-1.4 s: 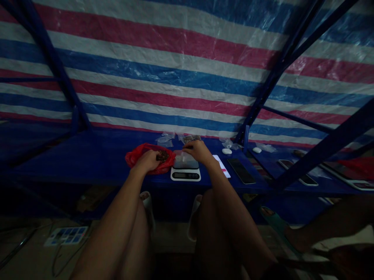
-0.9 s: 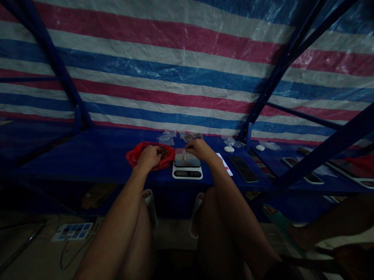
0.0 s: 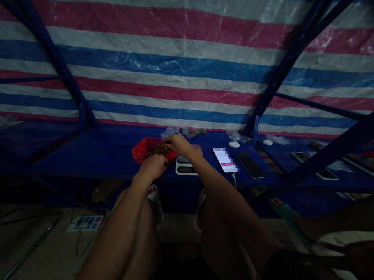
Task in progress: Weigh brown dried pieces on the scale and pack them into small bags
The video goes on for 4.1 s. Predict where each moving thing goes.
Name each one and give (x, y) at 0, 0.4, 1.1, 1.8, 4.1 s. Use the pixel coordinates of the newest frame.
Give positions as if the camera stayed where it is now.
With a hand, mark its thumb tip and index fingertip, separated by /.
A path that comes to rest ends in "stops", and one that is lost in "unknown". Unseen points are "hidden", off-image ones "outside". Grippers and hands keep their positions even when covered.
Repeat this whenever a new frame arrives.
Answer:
left hand: (164, 167)/(168, 168) (170, 162)/(169, 165) (157, 144)/(158, 144) (185, 168)/(195, 167) (163, 154)/(167, 152)
right hand: (166, 145)/(162, 144) (183, 141)/(179, 141) (172, 144)/(166, 139) (188, 143)/(189, 135) (203, 168)/(201, 157)

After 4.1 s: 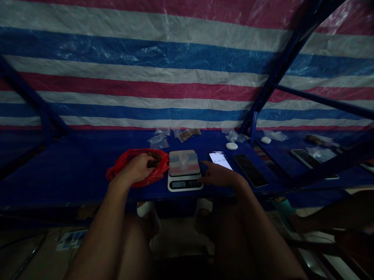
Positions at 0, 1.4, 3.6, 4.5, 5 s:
left hand: (153, 168)/(157, 164) (182, 156)/(188, 154) (169, 163)/(169, 162) (175, 157)/(177, 156) (182, 158)/(182, 156)
right hand: (200, 182)/(197, 167) (198, 163)/(196, 160) (176, 161)/(173, 157) (185, 150)/(179, 150) (187, 156)/(180, 156)

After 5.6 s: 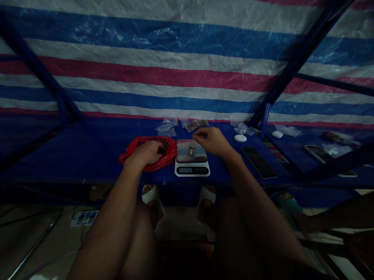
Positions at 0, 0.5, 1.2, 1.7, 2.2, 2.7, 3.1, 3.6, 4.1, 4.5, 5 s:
left hand: (161, 156)/(165, 152) (160, 154)/(164, 151) (159, 150)/(162, 152) (188, 139)/(191, 138) (194, 144)/(199, 144) (175, 138)/(178, 138) (161, 155)/(164, 153) (159, 153)/(164, 153) (168, 141)/(171, 141) (194, 145)/(197, 141) (166, 140)/(170, 141)
right hand: (195, 137)/(191, 140) (199, 137)/(196, 140) stops

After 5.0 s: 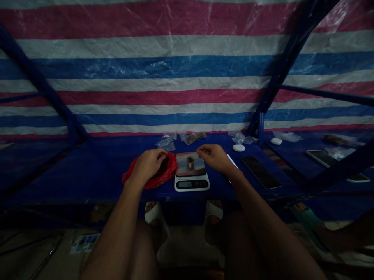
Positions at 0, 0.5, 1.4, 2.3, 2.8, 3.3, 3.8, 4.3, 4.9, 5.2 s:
left hand: (165, 156)/(169, 156) (158, 171)/(162, 170) (182, 155)/(186, 152) (193, 157)/(194, 155) (194, 157)/(194, 149) (174, 148)/(179, 145) (173, 157)/(176, 156) (171, 157)/(176, 158) (189, 156)/(192, 158) (188, 156)/(194, 157)
right hand: (198, 152)/(196, 155) (193, 153)/(191, 156) (196, 152)/(193, 155) (198, 153)/(195, 156) (197, 169)/(197, 173) (198, 161)/(197, 164) (191, 159)/(191, 161) (196, 153)/(194, 155) stops

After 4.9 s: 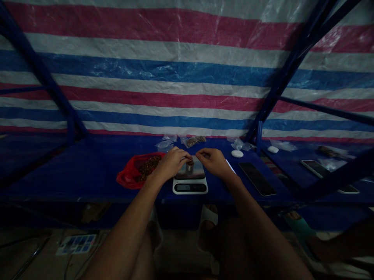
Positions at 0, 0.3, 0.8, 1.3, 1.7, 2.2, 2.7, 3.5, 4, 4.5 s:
left hand: (189, 159)/(192, 161) (189, 159)/(194, 160) (142, 161)/(134, 160) (134, 157)/(138, 154) (148, 166)/(156, 163) (156, 172)/(160, 169) (153, 172)/(157, 173) (152, 167)/(157, 166) (156, 165)/(160, 164) (156, 165)/(160, 164)
right hand: (197, 155)/(195, 158) (198, 155)/(195, 157) (175, 160)/(168, 158) (162, 168)/(163, 168) (154, 171)/(155, 167) (158, 164)/(155, 164) (161, 162)/(154, 161) (190, 160)/(186, 158) (189, 161)/(186, 159) (190, 158)/(187, 156)

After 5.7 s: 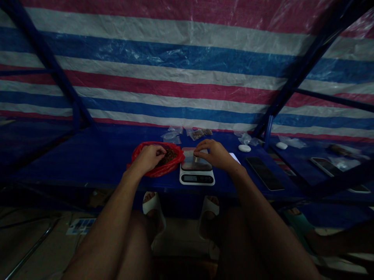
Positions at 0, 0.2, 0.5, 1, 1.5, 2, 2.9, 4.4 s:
left hand: (164, 155)/(167, 155) (165, 155)/(168, 155) (165, 157)/(168, 156) (165, 156)/(168, 156) (178, 146)/(179, 142) (197, 153)/(202, 147) (195, 153)/(199, 147) (190, 151)/(194, 146)
right hand: (195, 153)/(194, 154) (198, 147)/(196, 151) (199, 146)/(196, 147) (201, 146)/(198, 147) (201, 145)/(197, 147) (203, 145)/(199, 148) (206, 154)/(203, 156) (202, 151)/(201, 154)

